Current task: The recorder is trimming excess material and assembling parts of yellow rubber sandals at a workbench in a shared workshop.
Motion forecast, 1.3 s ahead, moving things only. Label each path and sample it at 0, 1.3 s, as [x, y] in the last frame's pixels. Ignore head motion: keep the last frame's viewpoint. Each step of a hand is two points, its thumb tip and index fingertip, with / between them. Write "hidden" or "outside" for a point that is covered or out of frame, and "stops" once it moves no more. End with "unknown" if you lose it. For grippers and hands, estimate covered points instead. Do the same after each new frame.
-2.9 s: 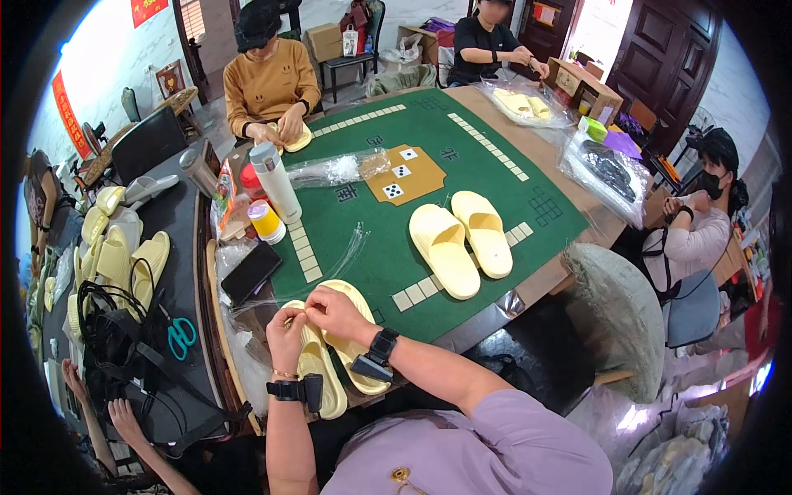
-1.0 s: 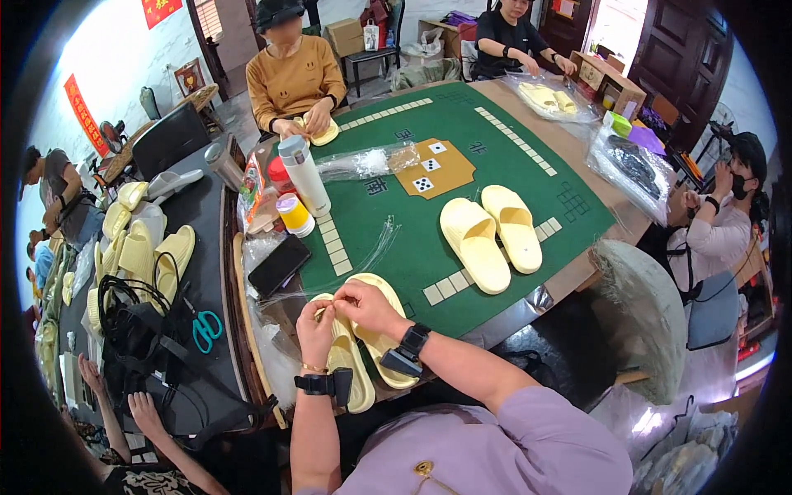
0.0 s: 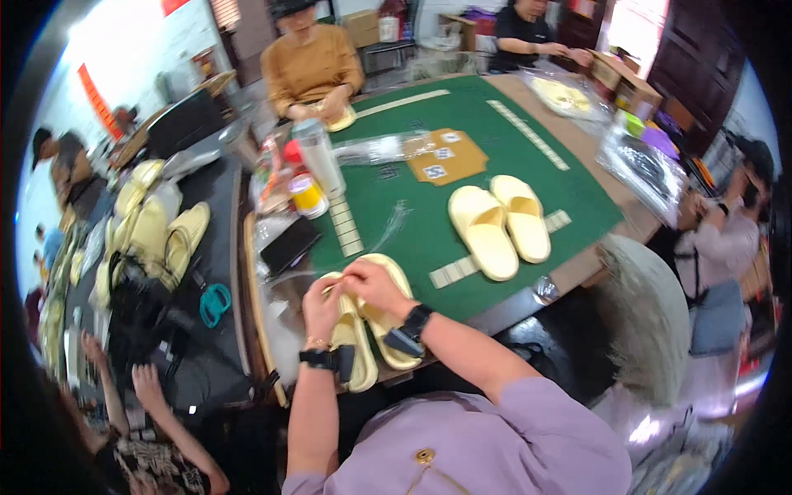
right hand: [347, 280]/[346, 277] [362, 260]/[359, 262]

